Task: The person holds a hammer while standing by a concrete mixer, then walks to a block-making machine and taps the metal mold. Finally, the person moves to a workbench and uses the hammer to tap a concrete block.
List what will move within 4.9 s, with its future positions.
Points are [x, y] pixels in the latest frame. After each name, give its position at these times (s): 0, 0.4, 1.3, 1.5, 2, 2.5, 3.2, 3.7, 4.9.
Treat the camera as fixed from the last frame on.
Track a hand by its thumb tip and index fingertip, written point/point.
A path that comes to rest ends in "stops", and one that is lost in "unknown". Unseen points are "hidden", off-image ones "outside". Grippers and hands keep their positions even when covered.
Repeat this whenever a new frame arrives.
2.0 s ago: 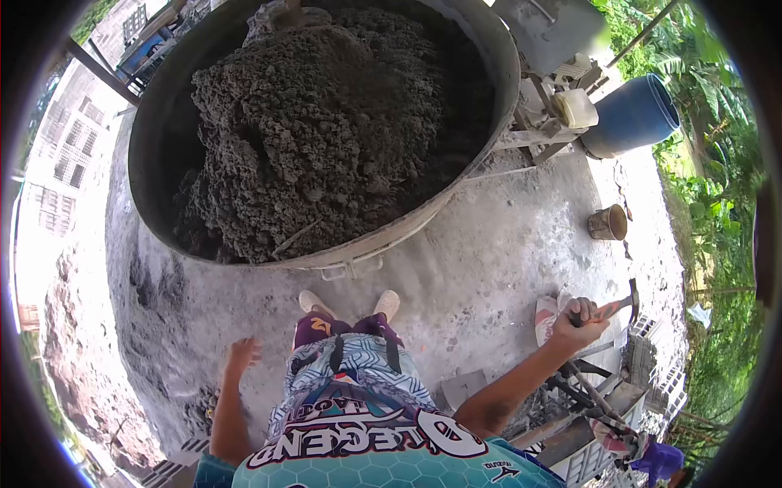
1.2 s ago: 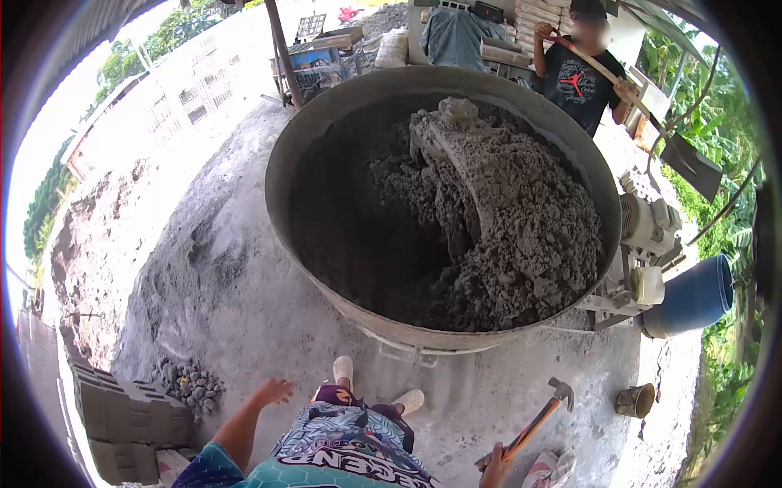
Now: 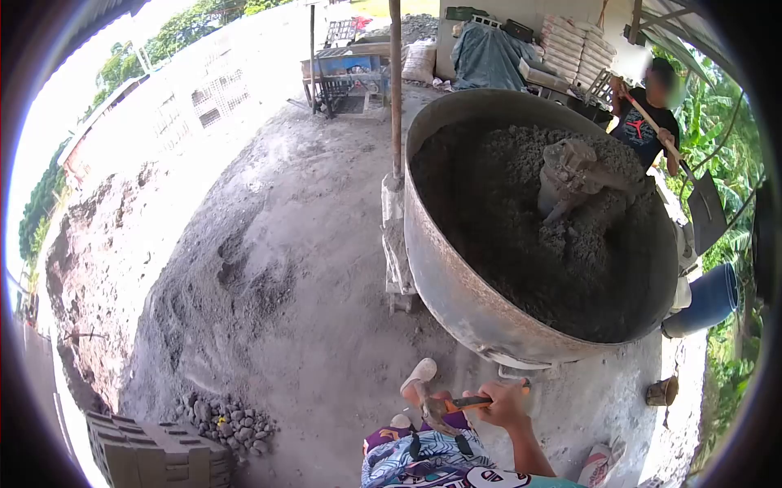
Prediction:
claw hammer with orange and black handle: [464, 404] [457, 311] [480, 335] [474, 288] [465, 302] [457, 280] [458, 364] [327, 456] [553, 342]
left hand: [339, 481]/[347, 483] [324, 342]/[329, 347] [456, 167]/[458, 164] [457, 170]/[457, 173] [453, 186]/[447, 187] [448, 172]/[440, 180] [450, 173]/[440, 181] [457, 196]/[443, 196] [462, 211]/[443, 205]
right hand: [471, 396]/[487, 399] [463, 318]/[475, 319] [470, 320]/[470, 330] [468, 276]/[459, 290] [465, 299]/[464, 306] [463, 281]/[461, 290] [454, 355]/[443, 359] [324, 455]/[324, 456] [557, 358]/[550, 351]

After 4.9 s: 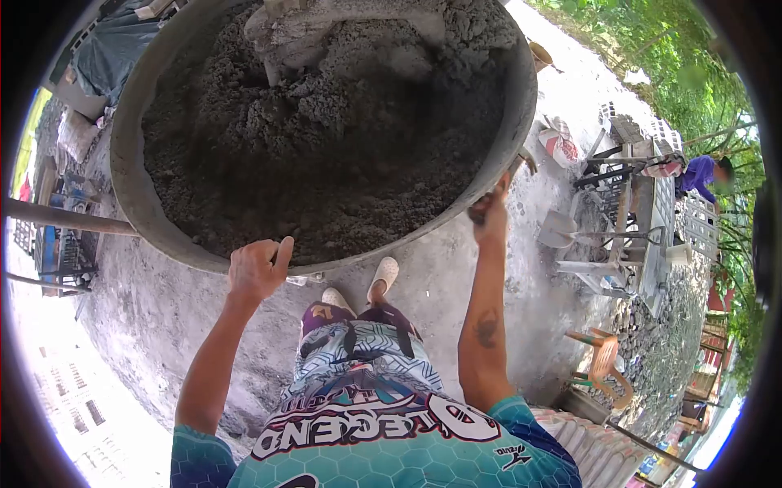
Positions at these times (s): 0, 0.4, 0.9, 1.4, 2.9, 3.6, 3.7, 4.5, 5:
claw hammer with orange and black handle: [499, 189] [591, 339] [527, 210] [636, 343] [585, 174] [568, 150] [592, 174] [600, 142] [682, 159]
left hand: [289, 242]/[269, 266] [298, 232]/[278, 257] [289, 230]/[273, 255] [291, 227]/[276, 253] [322, 201]/[330, 242] [323, 209]/[325, 246] [320, 211]/[322, 247] [317, 226]/[322, 254] [314, 216]/[321, 248]
right hand: [519, 197]/[508, 201] [604, 330]/[596, 330] [529, 225]/[524, 238] [645, 320]/[639, 317] [592, 187]/[590, 195] [578, 161]/[576, 168] [600, 183]/[596, 188] [609, 150]/[605, 157] [685, 149]/[680, 156]

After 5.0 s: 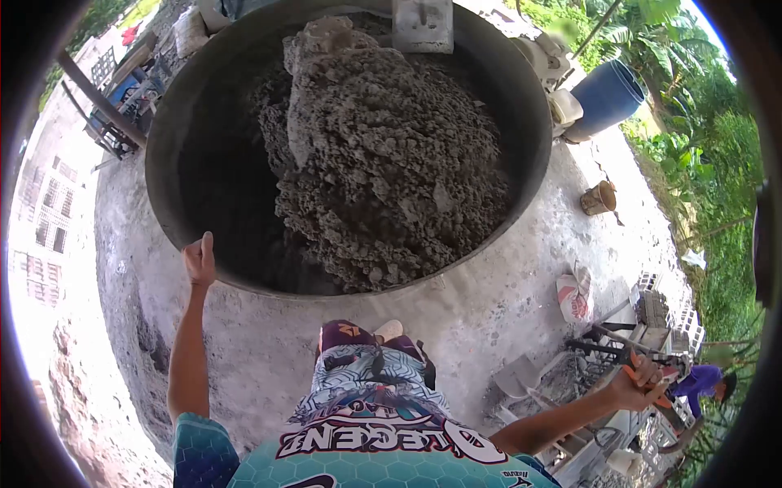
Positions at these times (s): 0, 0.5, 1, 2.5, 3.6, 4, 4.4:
claw hammer with orange and black handle: [650, 390] [665, 402] [678, 412] [629, 224] [581, 227] [697, 299] [604, 174]
left hand: [207, 233]/[205, 257] [197, 242]/[200, 263] [213, 247]/[225, 271] [340, 238]/[342, 277] [344, 238]/[338, 275] [373, 239]/[375, 275] [426, 225]/[421, 263]
right hand: [663, 380]/[650, 386] [652, 452]/[636, 458] [671, 422]/[658, 427] [619, 199]/[618, 203] [579, 239]/[586, 246] [692, 282]/[687, 290] [609, 177]/[612, 185]

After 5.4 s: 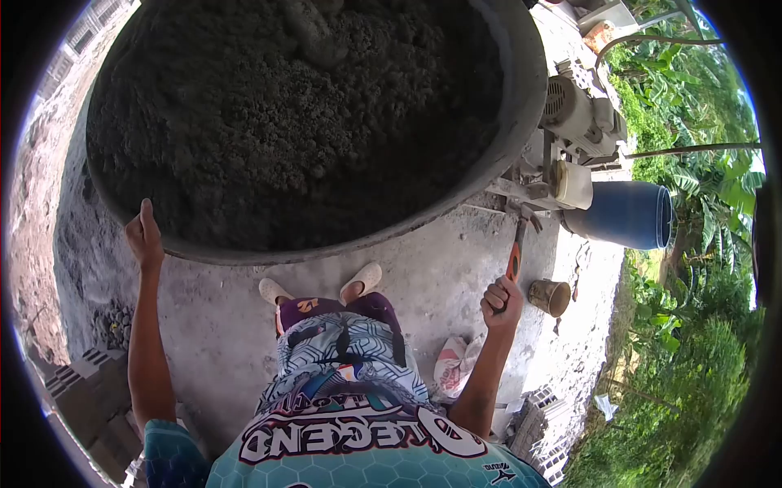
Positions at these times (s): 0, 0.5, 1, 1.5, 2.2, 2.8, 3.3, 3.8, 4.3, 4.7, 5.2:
claw hammer with orange and black handle: [514, 260] [563, 247] [545, 321] [623, 455] [625, 362] [598, 345] [521, 233] [528, 250] [573, 335] [494, 217] [578, 352]
right hand: [510, 277]/[511, 291] [554, 241]/[553, 243] [536, 328]/[544, 325] [640, 432]/[629, 439] [644, 334]/[637, 335] [595, 330]/[589, 339] [515, 253]/[519, 266] [513, 252]/[514, 267] [570, 322]/[564, 335] [485, 231]/[492, 246] [586, 304]/[582, 305]

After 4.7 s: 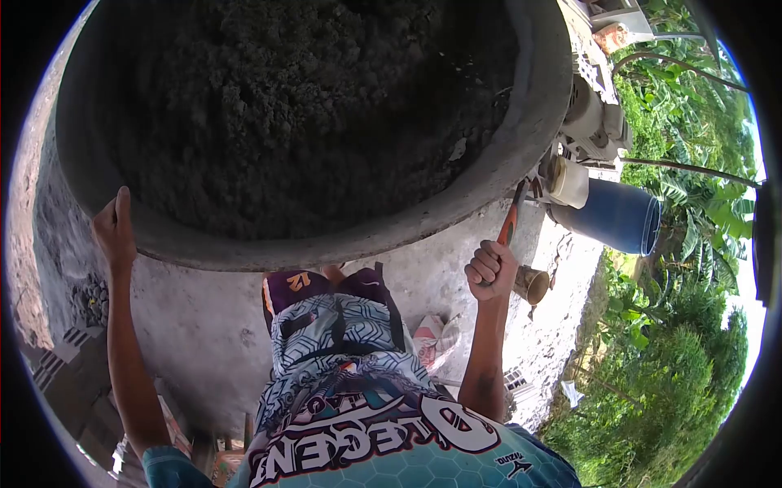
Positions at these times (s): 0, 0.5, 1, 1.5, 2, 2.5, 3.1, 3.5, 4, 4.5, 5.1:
claw hammer with orange and black handle: [507, 228] [563, 359] [579, 307] [534, 218] [588, 358] [478, 288] [421, 338] [517, 304] [615, 390] [529, 249] [516, 208]
left hand: [121, 187]/[117, 222] [116, 188]/[116, 220] [117, 193]/[117, 227] [110, 197]/[116, 232] [107, 196]/[115, 232] [114, 192]/[117, 229] [112, 197]/[112, 235] [107, 205]/[117, 240] [142, 217]/[155, 254] [151, 207]/[157, 248] [146, 208]/[154, 243]
right hand: [496, 242]/[501, 259] [575, 313]/[572, 315] [571, 305]/[570, 316] [527, 233]/[529, 247] [595, 311]/[591, 312] [463, 299]/[470, 308] [423, 336]/[424, 341] [492, 310]/[487, 314] [610, 390]/[603, 369] [538, 261]/[521, 266] [527, 219]/[513, 226]

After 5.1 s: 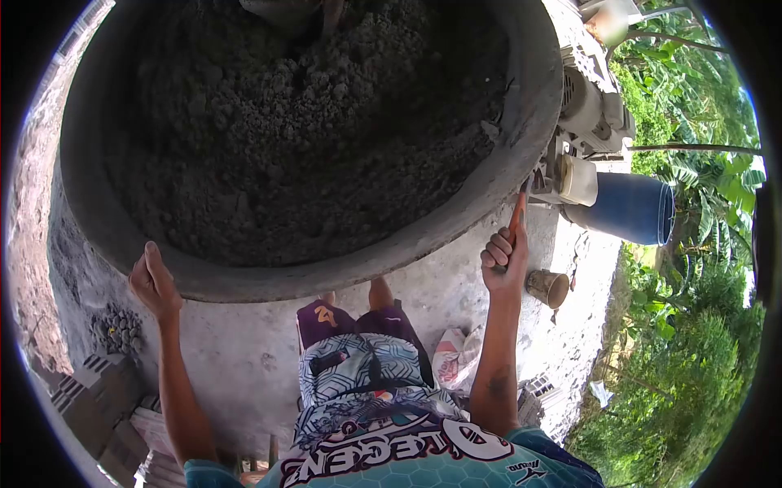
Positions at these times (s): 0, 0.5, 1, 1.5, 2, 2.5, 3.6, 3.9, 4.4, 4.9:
claw hammer with orange and black handle: [516, 217] [577, 330] [550, 314] [503, 246] [462, 292] [430, 324] [501, 304] [582, 302] [659, 307] [636, 214]
left hand: [147, 248]/[158, 279] [140, 252]/[159, 278] [138, 255]/[159, 279] [137, 260]/[159, 283] [134, 279]/[158, 282] [127, 283]/[158, 293] [318, 353]/[329, 349] [552, 232]/[527, 238] [530, 194]/[503, 210] [526, 192]/[502, 209]
right hand: [529, 227]/[513, 237] [578, 295]/[575, 288] [562, 316]/[552, 306] [511, 254]/[498, 267] [422, 392]/[423, 400] [425, 337]/[429, 348] [486, 321]/[483, 328] [575, 302]/[571, 306] [663, 288]/[661, 286] [628, 214]/[625, 223]

